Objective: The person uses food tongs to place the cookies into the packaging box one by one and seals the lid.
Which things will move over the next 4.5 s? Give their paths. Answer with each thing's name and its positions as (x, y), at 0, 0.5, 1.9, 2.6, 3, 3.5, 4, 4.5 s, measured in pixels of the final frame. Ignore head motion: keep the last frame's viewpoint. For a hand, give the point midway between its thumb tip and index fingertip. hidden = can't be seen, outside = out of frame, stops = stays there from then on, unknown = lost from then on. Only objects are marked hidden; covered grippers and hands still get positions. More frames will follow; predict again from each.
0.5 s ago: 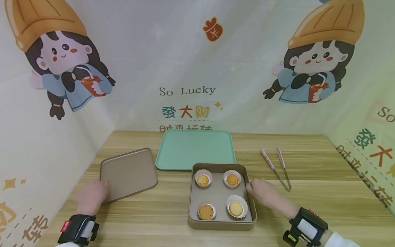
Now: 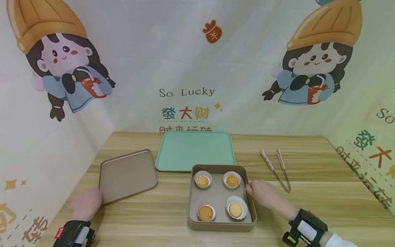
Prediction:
square bronze metal tin lid: (128, 176) (122, 163) (218, 155) (221, 155) (222, 147) (222, 162) (221, 186) hidden
left hand: (100, 191) (96, 183) (183, 165) (187, 151) (185, 140) (191, 155) (188, 174) unknown
right hand: (241, 185) (241, 185) (244, 160) (244, 154) (246, 146) (237, 152) (233, 172) unknown

